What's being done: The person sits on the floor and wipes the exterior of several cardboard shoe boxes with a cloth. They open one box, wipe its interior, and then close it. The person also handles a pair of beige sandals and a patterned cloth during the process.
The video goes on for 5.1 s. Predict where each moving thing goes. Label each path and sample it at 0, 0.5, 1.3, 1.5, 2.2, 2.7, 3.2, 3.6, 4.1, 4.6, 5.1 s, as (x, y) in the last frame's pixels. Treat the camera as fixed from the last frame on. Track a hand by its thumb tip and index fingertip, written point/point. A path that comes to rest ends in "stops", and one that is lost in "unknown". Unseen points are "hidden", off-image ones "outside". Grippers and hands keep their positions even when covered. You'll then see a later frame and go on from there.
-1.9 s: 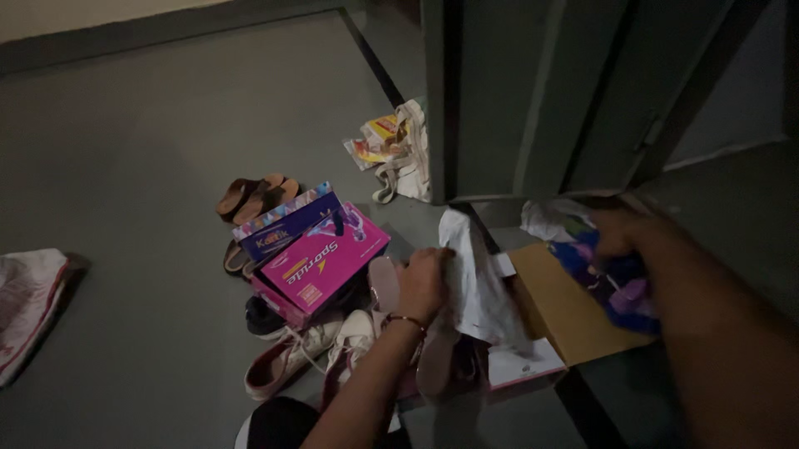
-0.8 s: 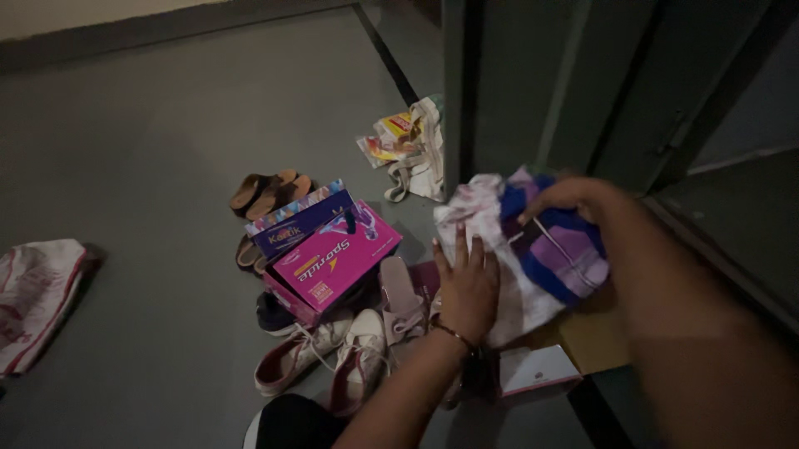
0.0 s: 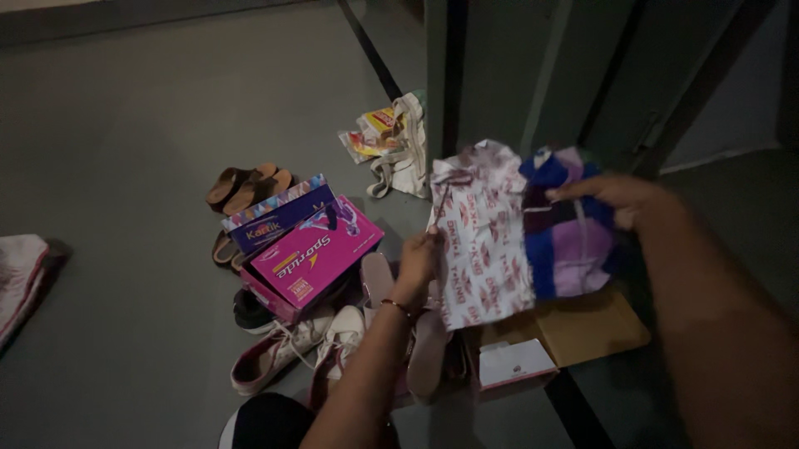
blue and purple patterned cloth: (568, 227) (537, 111) (575, 196) (473, 200) (488, 218) (549, 205) (531, 241) (527, 259) (513, 265) (531, 231) (534, 206)
white wrapping paper with red print: (481, 239) (475, 251) (445, 256) (455, 282) (441, 253) (466, 289) (459, 328) (460, 335) (438, 324) (444, 299) (459, 294)
left hand: (434, 229)/(444, 244) (425, 232)/(433, 247) (390, 227)/(416, 227) (409, 234)/(421, 232) (374, 239)/(409, 228) (404, 273)/(410, 263) (404, 281)/(401, 280) (399, 293)/(409, 283) (394, 279)/(419, 255) (388, 275)/(402, 262) (405, 296)/(419, 286)
right hand: (550, 202)/(551, 193) (526, 117)/(588, 54) (573, 167)/(578, 138) (468, 185)/(467, 123) (495, 234)/(458, 208) (535, 183)/(523, 151) (524, 213)/(513, 213) (495, 223)/(485, 228) (498, 237)/(481, 230) (511, 200)/(505, 196) (519, 170)/(517, 173)

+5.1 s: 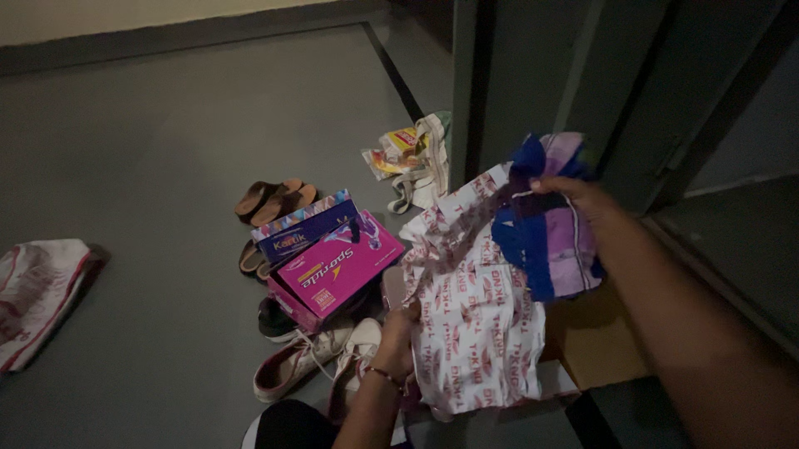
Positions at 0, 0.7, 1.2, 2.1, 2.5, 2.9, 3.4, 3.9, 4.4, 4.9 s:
blue and purple patterned cloth: (549, 221) (544, 223) (533, 215) (529, 213) (523, 213) (515, 205) (468, 260) (477, 251) (454, 264) (428, 284)
white wrapping paper with red print: (474, 306) (471, 296) (464, 301) (460, 286) (450, 280) (437, 301) (440, 345) (451, 340) (457, 358) (503, 377)
left hand: (421, 307)/(434, 297) (420, 264)/(418, 264) (388, 246)/(384, 241) (394, 260)/(386, 272) (376, 264)/(377, 263) (379, 265)/(380, 260) (403, 275)/(400, 262) (411, 276)/(397, 265) (408, 283)/(406, 267) (385, 281)/(394, 260)
right hand: (535, 186)/(532, 189) (522, 194)/(515, 190) (511, 181)/(507, 174) (503, 179)/(501, 171) (500, 180)/(498, 175) (493, 180)/(497, 166) (437, 252)/(436, 196) (442, 230)/(448, 186) (428, 249)/(432, 195) (397, 292)/(394, 187)

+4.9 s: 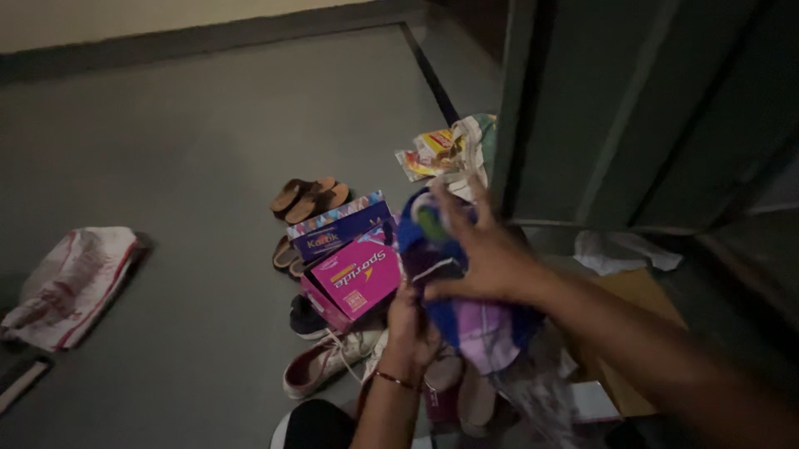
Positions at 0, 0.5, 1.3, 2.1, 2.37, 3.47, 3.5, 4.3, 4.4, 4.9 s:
blue and purple patterned cloth: (464, 287) (524, 273) (436, 272) (439, 313) (482, 334) (456, 340) (455, 340) (606, 393) (602, 380) (590, 350)
white wrapping paper with red print: (537, 387) (461, 299) (489, 354) (447, 358) (421, 328) (400, 332) (398, 332) (435, 349) stops
left hand: (417, 280)/(427, 259) (394, 273)/(423, 263) (401, 258)/(430, 256) (359, 299)/(376, 288) (374, 306)/(367, 289) (434, 342)/(427, 312) (433, 342)/(426, 312) (455, 340)/(432, 302) stops
right hand: (432, 293)/(434, 185) (507, 255)/(502, 218) (447, 310)/(423, 303) (447, 335)/(415, 309) (461, 369)/(435, 372) (461, 343)/(425, 307) (461, 346)/(426, 311) (570, 354)/(577, 342) (566, 338)/(581, 333) (536, 334)/(532, 314)

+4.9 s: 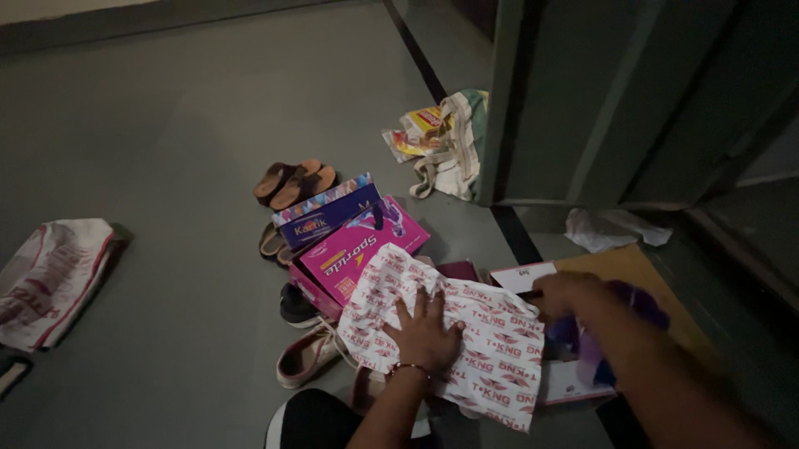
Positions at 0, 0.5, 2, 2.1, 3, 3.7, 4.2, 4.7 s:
blue and purple patterned cloth: (599, 334) (570, 361) (469, 298) stops
white wrapping paper with red print: (443, 337) (438, 333) (436, 344) (437, 344) (433, 340) stops
left hand: (462, 327)/(438, 290) (461, 328)/(438, 291) (468, 345)/(442, 310) (454, 345)/(445, 309) (404, 258)/(401, 248) (386, 249)/(376, 249) (361, 231)/(358, 238) (364, 282)/(350, 276)
right hand: (544, 320)/(539, 299) (519, 310)/(530, 310) (423, 330)/(437, 279) (433, 331)/(441, 291) (455, 331)/(434, 308) (453, 331)/(431, 308) (457, 339)/(434, 316) (459, 331)/(434, 310)

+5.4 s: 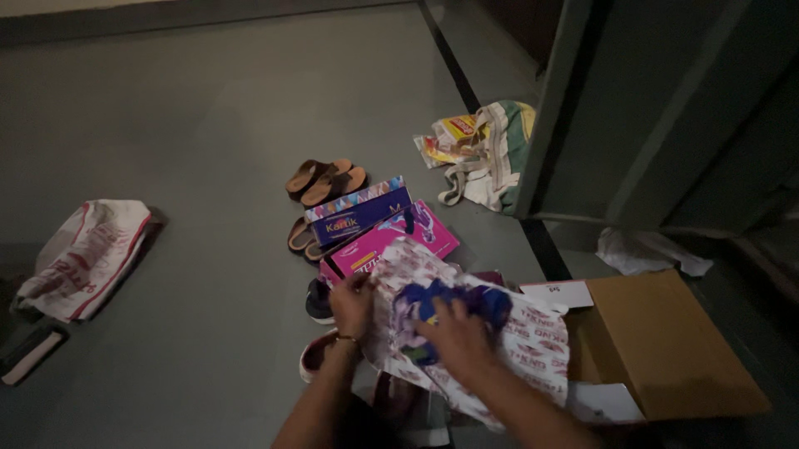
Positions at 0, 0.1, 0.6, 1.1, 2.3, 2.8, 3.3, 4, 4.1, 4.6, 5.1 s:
blue and purple patterned cloth: (449, 314) (473, 313) (532, 287) (452, 308) (658, 192) (652, 261) (690, 284) (708, 280) (700, 272) (657, 270) (653, 272)
white wrapping paper with red print: (462, 337) (461, 341) (455, 331) (448, 295) (445, 326) (440, 321) (439, 318) (434, 324) (434, 323) (421, 321) (394, 312)
left hand: (372, 281)/(366, 276) (368, 279)/(361, 274) (361, 281)/(353, 278) (381, 265)/(378, 256) (444, 322)/(427, 281) (489, 329)/(445, 288) (525, 331)/(486, 285) (519, 357)/(472, 289) (517, 369)/(478, 317) (481, 332)/(468, 293) (427, 289)/(432, 310)
right hand: (441, 340)/(413, 325) (461, 355)/(439, 319) (535, 319)/(533, 283) (438, 356)/(412, 345) (706, 237)/(659, 191) (673, 277)/(632, 236) (675, 275)/(665, 246) (715, 286)/(696, 250) (707, 283)/(684, 244) (659, 270)/(639, 246) (658, 274)/(637, 243)

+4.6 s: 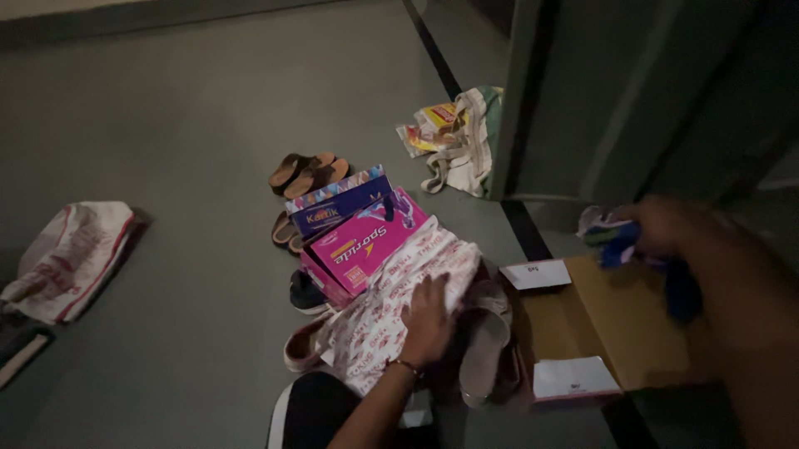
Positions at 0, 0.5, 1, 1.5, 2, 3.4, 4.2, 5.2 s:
blue and purple patterned cloth: (628, 247) (623, 250) (623, 252) (635, 256) (665, 257) (632, 232) (516, 161) (452, 258)
white wrapping paper with red print: (399, 303) (381, 295) (387, 300) (393, 319) stops
pink T-King cardboard shoe box: (584, 327) (584, 327) (584, 327) (584, 327) (592, 325) (592, 309) (562, 254) (490, 333)
left hand: (456, 311)/(444, 274) (409, 273)/(416, 295) (425, 264)/(364, 266) (579, 423)/(569, 339) (546, 356)/(543, 328) (581, 276)/(574, 262) (489, 191)/(500, 175) (382, 289)/(388, 302)
right hand: (629, 247)/(611, 224) (628, 251)/(610, 222) (615, 252)/(605, 228) (637, 254)/(615, 227) (651, 253)/(643, 222) (618, 222)/(617, 182) (529, 173)/(509, 116) (443, 254)/(430, 218)

